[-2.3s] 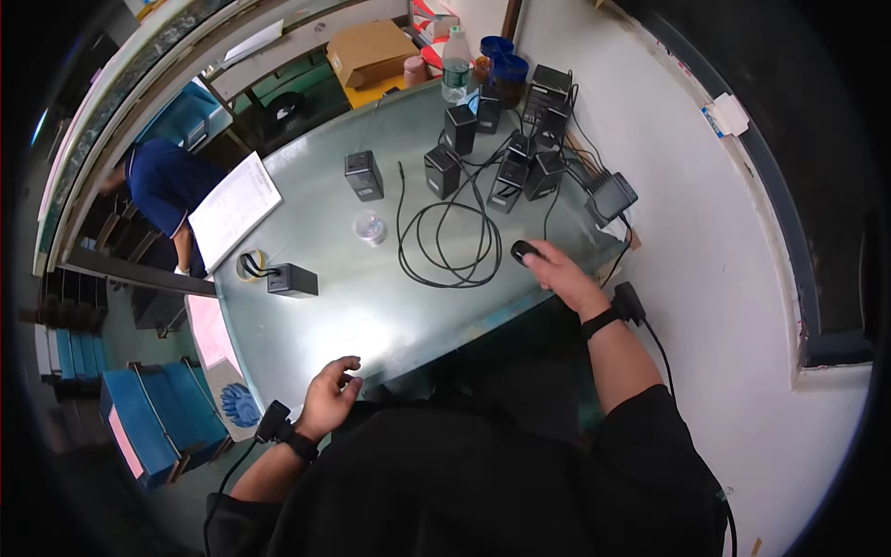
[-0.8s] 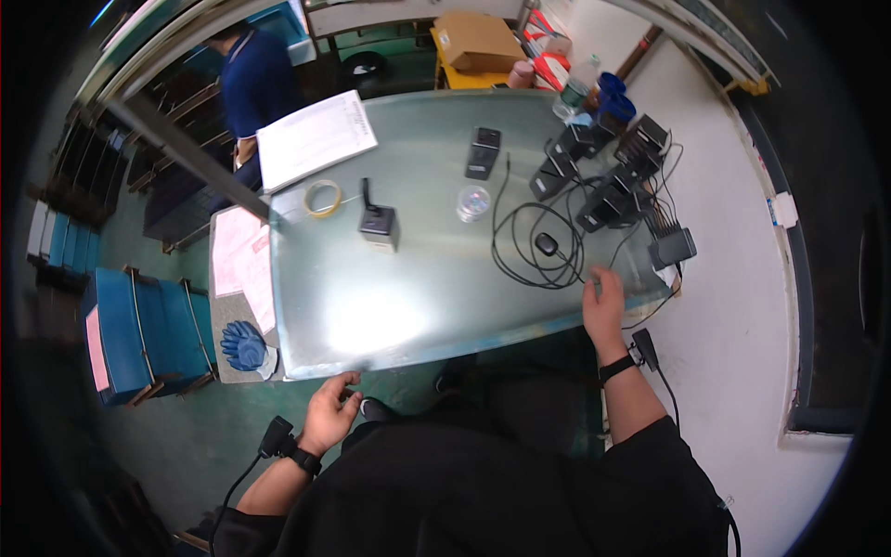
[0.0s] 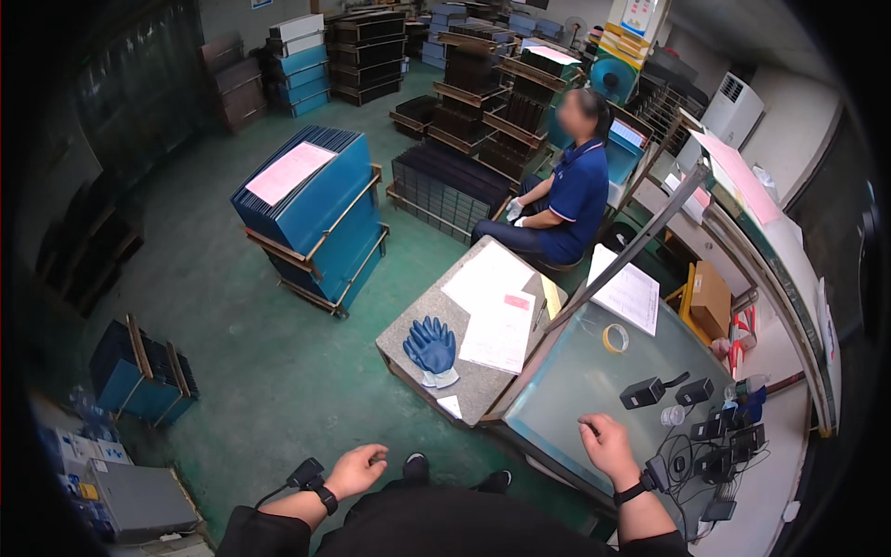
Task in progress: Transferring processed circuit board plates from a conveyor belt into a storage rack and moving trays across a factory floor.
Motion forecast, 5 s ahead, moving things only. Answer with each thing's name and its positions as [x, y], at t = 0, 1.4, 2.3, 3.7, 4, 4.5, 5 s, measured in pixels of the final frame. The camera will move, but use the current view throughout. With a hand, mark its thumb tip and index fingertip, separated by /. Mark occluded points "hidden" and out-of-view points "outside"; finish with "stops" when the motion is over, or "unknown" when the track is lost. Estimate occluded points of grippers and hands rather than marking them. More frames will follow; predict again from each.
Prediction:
clear plastic strip curtain: [136, 81] [136, 81] [136, 81] [136, 81] [136, 81] [136, 81] [175, 86]
left hand: [382, 460]/[383, 448] [205, 423]/[204, 416] [150, 302]/[150, 303] [155, 153]/[155, 156] [154, 152]/[154, 156] [169, 107]/[171, 105] [165, 86]/[166, 84]
right hand: [586, 426]/[585, 421] [307, 361]/[311, 355] [162, 227]/[164, 240] [219, 116]/[225, 115] [182, 94]/[184, 95] [198, 95]/[199, 95] [195, 72]/[196, 72]

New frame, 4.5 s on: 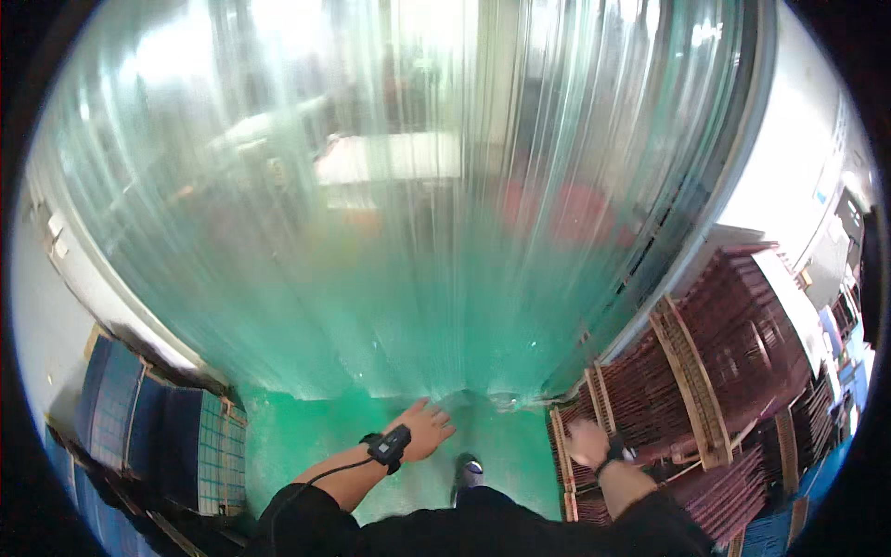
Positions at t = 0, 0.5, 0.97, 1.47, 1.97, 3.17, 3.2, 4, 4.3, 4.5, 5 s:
clear plastic strip curtain: [411, 209] [487, 208] hidden hidden hidden hidden hidden hidden hidden hidden hidden
slotted metal rack: hidden [400, 126] [400, 126] [400, 126] [400, 126] [393, 137] [393, 138] [388, 113] [382, 92] [364, 107] [376, 127]
left hand: [430, 442]/[442, 433] [434, 195]/[441, 183] [453, 211]/[451, 206] [491, 149]/[490, 148] [470, 129]/[468, 128] [411, 116]/[408, 121] [409, 116]/[406, 120] [402, 115]/[398, 119] [382, 104]/[377, 111] [369, 95]/[368, 101] [392, 84]/[387, 95]
right hand: [570, 440]/[574, 435] [576, 228]/[577, 227] [612, 218]/[613, 216] [581, 189]/[582, 191] [536, 141]/[537, 142] [407, 127]/[407, 125] [406, 127]/[406, 125] [402, 100]/[398, 102] [405, 70]/[400, 74] [400, 71]/[392, 73] [392, 90]/[387, 91]

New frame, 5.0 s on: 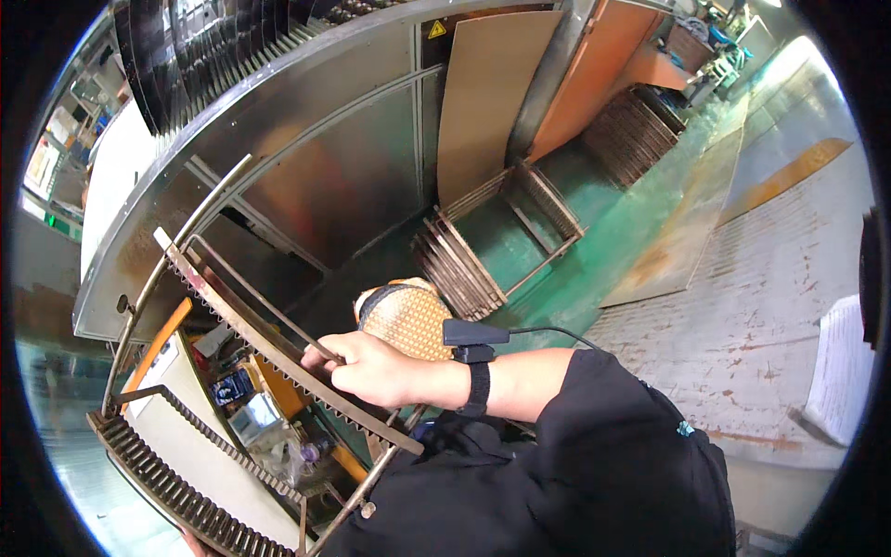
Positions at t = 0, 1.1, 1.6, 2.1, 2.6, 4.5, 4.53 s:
slotted metal rack: [244, 411] [217, 510] stops
bunch of black circuit boards: [167, 63] [167, 63] [167, 63] [150, 54] [144, 37] hidden hidden
left hand: [179, 526]/[186, 500] outside unknown
right hand: [338, 375]/[309, 369] [134, 407]/[125, 394] outside [104, 46]/outside unknown

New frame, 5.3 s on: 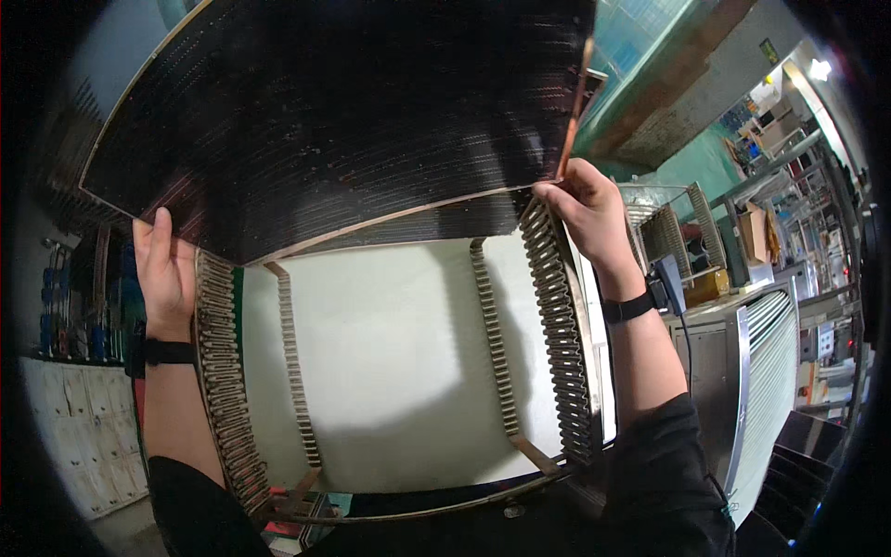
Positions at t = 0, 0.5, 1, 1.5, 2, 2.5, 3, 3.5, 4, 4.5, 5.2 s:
bunch of black circuit boards: [362, 118] [373, 117] [363, 113] [370, 99] [348, 114] [350, 122] [348, 119] [364, 124] [354, 137] [348, 155] [358, 151]
left hand: [160, 209]/[168, 184] [162, 207]/[168, 178] [163, 202]/[170, 180] [162, 186]/[169, 188] [155, 219]/[157, 206] [139, 201]/[146, 219] [135, 209]/[144, 207] [134, 209]/[141, 207] [131, 216]/[142, 209] [154, 259]/[129, 219] [136, 233]/[142, 231]
right hand: [539, 185]/[548, 186] [542, 186]/[550, 183] [547, 177]/[554, 177] [608, 171]/[630, 145] [572, 186]/[583, 173] [551, 197]/[567, 191] [593, 204]/[604, 198] [554, 207]/[566, 205] [595, 224]/[605, 208] [556, 214]/[565, 209] [613, 225]/[623, 202]

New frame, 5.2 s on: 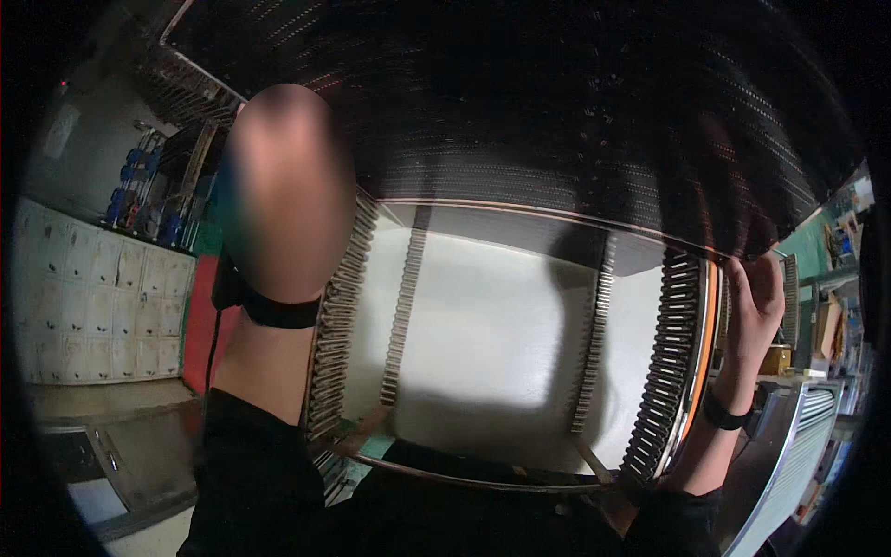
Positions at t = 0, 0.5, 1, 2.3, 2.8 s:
slotted metal rack: [498, 334] [498, 334] [498, 334] [547, 327] [540, 377]
bunch of black circuit boards: [536, 111] [538, 133] [538, 142] [529, 209] [527, 312]
left hand: [295, 104]/[298, 106] [293, 120]/[294, 108] [290, 153]/[297, 98] [379, 267]/[288, 160] [312, 356]/[209, 288]
right hand: [737, 265]/[750, 246] [702, 255]/[708, 249] [733, 266]/[734, 256] [752, 353]/[744, 318] [787, 301]/[776, 267]

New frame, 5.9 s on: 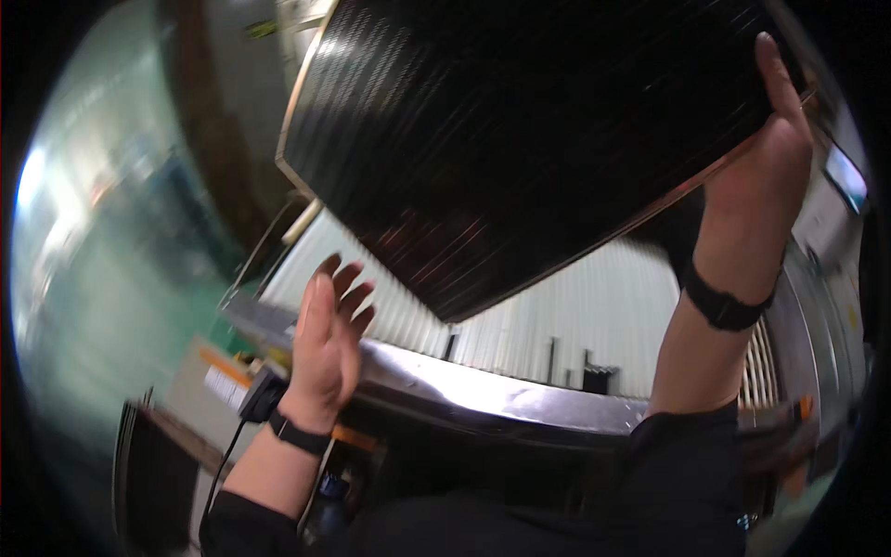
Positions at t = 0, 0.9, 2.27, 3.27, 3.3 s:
bunch of black circuit boards: [515, 139] [74, 459] hidden [70, 464] hidden
right hand: [767, 55]/[735, 26] [86, 371]/[83, 328] [72, 350]/[74, 336] [103, 359]/[87, 335] [103, 348]/[87, 325]

